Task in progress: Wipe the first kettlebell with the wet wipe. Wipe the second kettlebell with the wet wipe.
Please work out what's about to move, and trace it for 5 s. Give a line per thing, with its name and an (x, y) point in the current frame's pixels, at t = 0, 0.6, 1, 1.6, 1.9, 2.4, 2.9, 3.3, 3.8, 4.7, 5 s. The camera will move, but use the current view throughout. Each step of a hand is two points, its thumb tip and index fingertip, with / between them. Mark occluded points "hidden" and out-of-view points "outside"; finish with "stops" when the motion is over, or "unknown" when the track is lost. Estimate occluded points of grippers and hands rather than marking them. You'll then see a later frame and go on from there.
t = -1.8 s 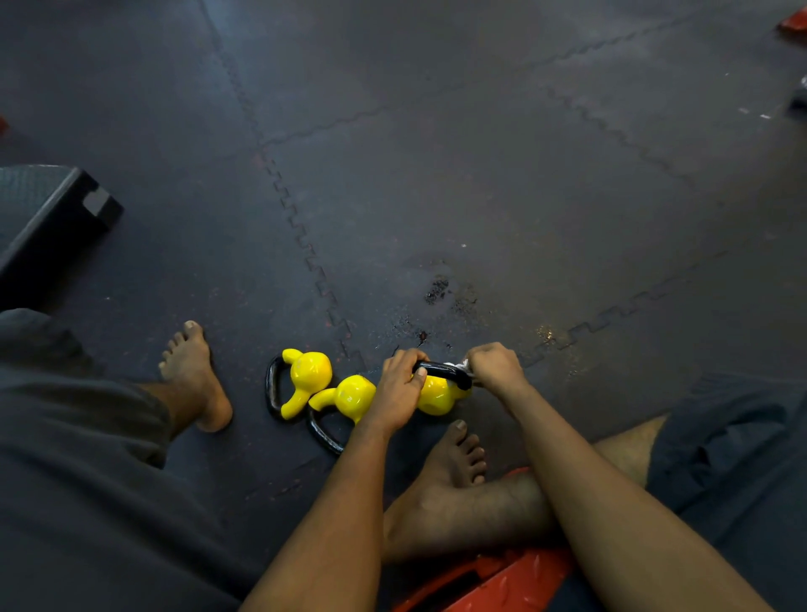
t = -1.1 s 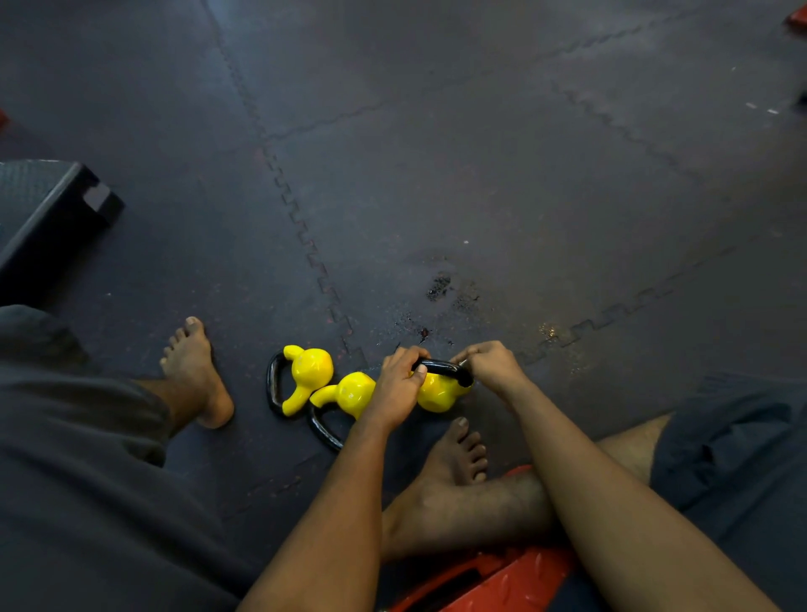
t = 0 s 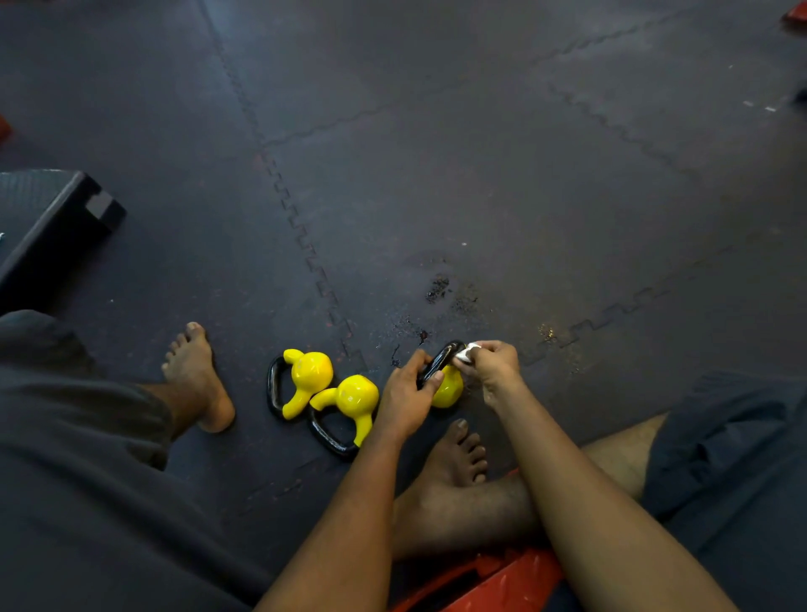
yellow kettlebell with black handle: (445, 381) (446, 382) (446, 384) (438, 378) (450, 374) (498, 348) (504, 342) (486, 344) (495, 338) stops
yellow kettlebell with black handle: (349, 408) (349, 408) (349, 408) (349, 408) (349, 408) (349, 408) (349, 408) (349, 408) (349, 408) (362, 403) (388, 395)
white wet wipe: (468, 353) (464, 339) (450, 342) (456, 339) (469, 342) (536, 312) (524, 307) (492, 318) (416, 353) (407, 371) (432, 366)
left hand: (441, 374)/(434, 370) (439, 373)/(434, 367) (441, 374)/(440, 368) (422, 367)/(416, 380) (442, 363)/(428, 368) (483, 323)/(473, 330) (474, 313)/(468, 324) (447, 334)/(450, 333) (323, 387)/(324, 391) (336, 408)/(316, 402) (381, 378)/(374, 362)
right hand: (465, 360)/(467, 351) (473, 349)/(456, 336) (468, 350)/(447, 342) (461, 353)/(450, 341) (486, 341)/(470, 333) (548, 313)/(539, 304) (540, 311)/(528, 303) (505, 322)/(492, 314) (428, 347)/(421, 348) (424, 366)/(413, 368) (440, 366)/(437, 369)

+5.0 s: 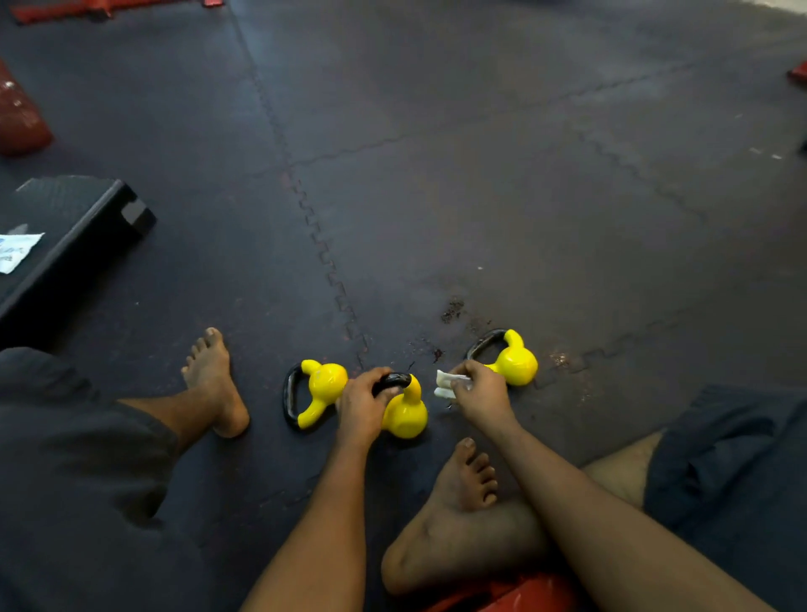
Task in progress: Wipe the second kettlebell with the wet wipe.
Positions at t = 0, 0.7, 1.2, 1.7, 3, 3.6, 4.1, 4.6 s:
yellow kettlebell with black handle: (403, 410) (428, 411) (429, 396) (424, 398) (427, 398) (433, 396) (426, 393) (427, 391)
left hand: (398, 392)/(392, 376) (439, 388)/(437, 370) (435, 374)/(429, 365) (422, 374)/(419, 372) (427, 373)/(422, 372) (428, 365)/(423, 372) (414, 368)/(415, 372) (416, 372)/(417, 349)
right hand: (457, 384)/(454, 386) (455, 390)/(440, 378) (434, 383)/(438, 370) (426, 388)/(427, 373) (433, 384)/(442, 372) (440, 377)/(450, 372) (440, 378)/(442, 366) (444, 374)/(445, 358)

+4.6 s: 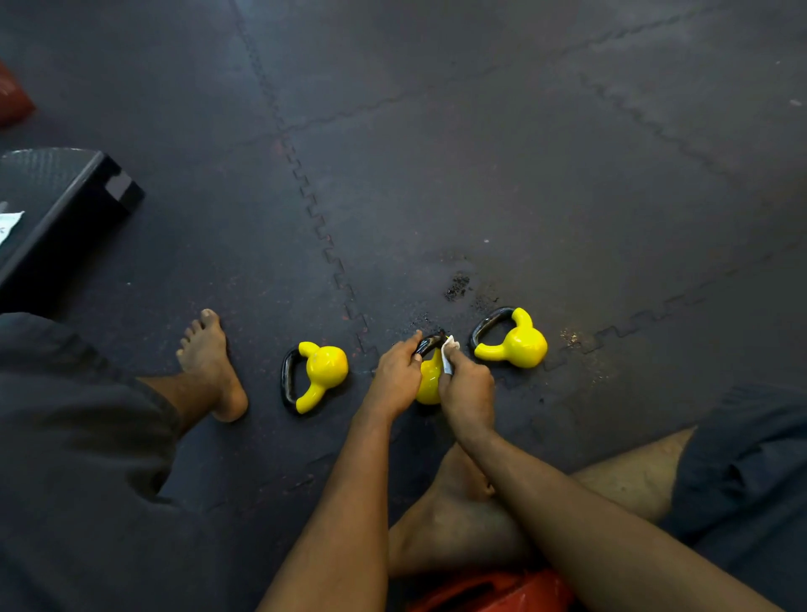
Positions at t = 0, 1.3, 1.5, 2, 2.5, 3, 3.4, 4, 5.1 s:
white wet wipe: (448, 353) (474, 352) (467, 351) (446, 368) (448, 374) (451, 374) (455, 369) (457, 373) (458, 366)
left hand: (417, 356)/(419, 332) (422, 362)/(430, 345) (423, 358)/(440, 344) (402, 362)/(413, 354) (412, 357)/(414, 355) (415, 358)/(419, 357) (416, 354)/(418, 354) stops
right hand: (447, 358)/(449, 341) (471, 356)/(464, 349) (467, 367)/(450, 353) (438, 393)/(425, 374) (430, 403)/(430, 387) (430, 407)/(434, 388) (432, 403)/(441, 381) (432, 400)/(437, 385) (431, 387)/(443, 368)

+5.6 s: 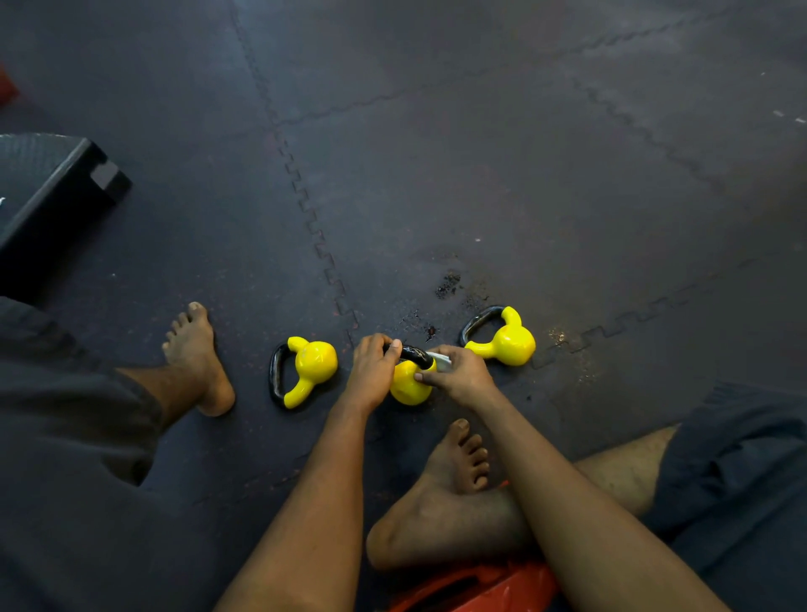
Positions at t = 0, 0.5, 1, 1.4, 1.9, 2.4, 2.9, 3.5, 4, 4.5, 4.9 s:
yellow kettlebell with black handle: (410, 377) (410, 376) (411, 376) (415, 376) (426, 372) (422, 371) (427, 371) stops
white wet wipe: (439, 357) (438, 358) (440, 360) (441, 360) (451, 352) (442, 347) (450, 342) (459, 338) (463, 341) (463, 351) (471, 331)
left hand: (395, 343)/(396, 351) (393, 342)/(393, 349) (395, 340)/(393, 350) (399, 341)/(394, 351) (415, 350)/(417, 347) (410, 350)/(413, 348) (414, 353)/(417, 351) stops
right hand: (413, 379)/(421, 363) (412, 375)/(421, 360) (413, 372)/(425, 362) (420, 369)/(432, 358) (437, 363)/(451, 334) (438, 364)/(448, 335) (450, 361)/(448, 327) (461, 341)/(456, 331) (465, 338)/(465, 326) (464, 335)/(470, 332) (470, 326)/(471, 329)

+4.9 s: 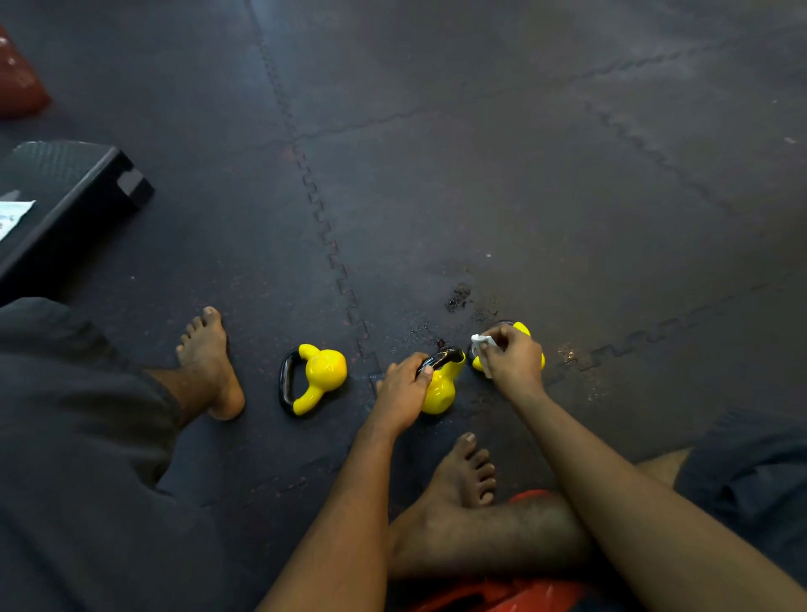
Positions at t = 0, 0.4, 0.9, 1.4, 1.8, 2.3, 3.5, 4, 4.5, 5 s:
white wet wipe: (482, 344) (464, 350) (451, 352) (451, 351) (438, 348) (458, 351) (461, 360) (463, 359) (455, 353) (478, 373)
left hand: (428, 366)/(432, 361) (429, 368)/(433, 364) (428, 371)/(423, 371) (426, 369)/(424, 368) (422, 361)/(421, 364) (427, 362)/(426, 359) (439, 374)/(428, 379) (438, 374)/(426, 380) (431, 366)/(426, 379) (444, 374)/(442, 388)
right hand: (481, 339)/(482, 342) (467, 353)/(454, 343) (456, 353)/(444, 344) (456, 354)/(445, 345) (449, 366)/(433, 345) (461, 357)/(454, 342) (461, 361)/(453, 367) (463, 359)/(458, 369) (461, 358)/(454, 346) (489, 362)/(484, 364)

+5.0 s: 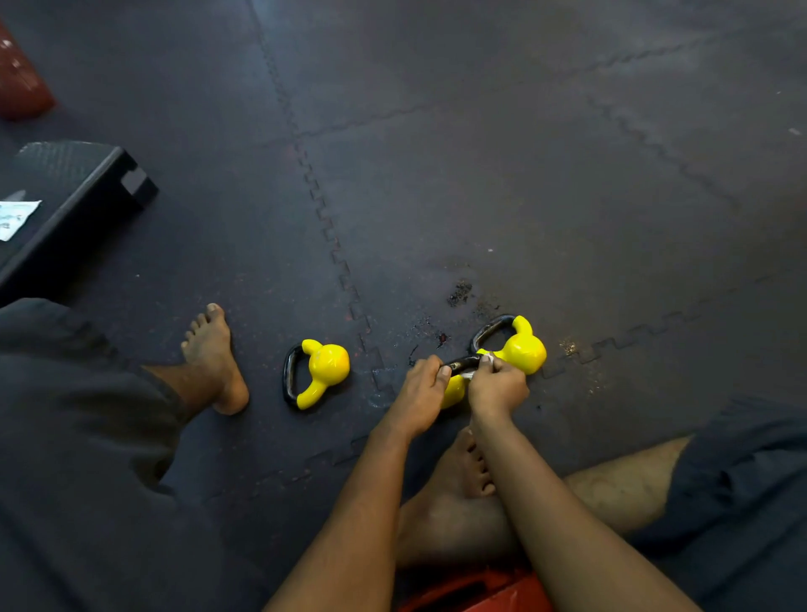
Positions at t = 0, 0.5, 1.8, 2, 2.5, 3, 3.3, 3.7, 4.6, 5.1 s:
yellow kettlebell with black handle: (453, 385) (453, 382) (459, 384) (448, 386) (451, 392) (451, 394) (455, 398) stops
white wet wipe: (479, 366) (473, 359) (484, 355) (466, 354) (468, 349) (463, 355) (460, 370) (456, 365) (453, 372) (452, 375)
left hand: (445, 367)/(443, 382) (447, 364)/(444, 378) (452, 371)/(449, 383) (445, 368)/(443, 381) (425, 370)/(431, 371) (432, 363)/(442, 348) (428, 364)/(438, 356) (425, 369)/(434, 359) (423, 369)/(429, 364) (422, 371)/(428, 366)
right hand: (490, 355)/(485, 358) (487, 347)/(485, 349) (481, 356)/(482, 346) (466, 359)/(465, 345) (467, 354)/(465, 344) (459, 354)/(457, 360) (455, 360)/(447, 373) (446, 366)/(442, 380) (447, 364)/(446, 383) (445, 368)/(444, 387)

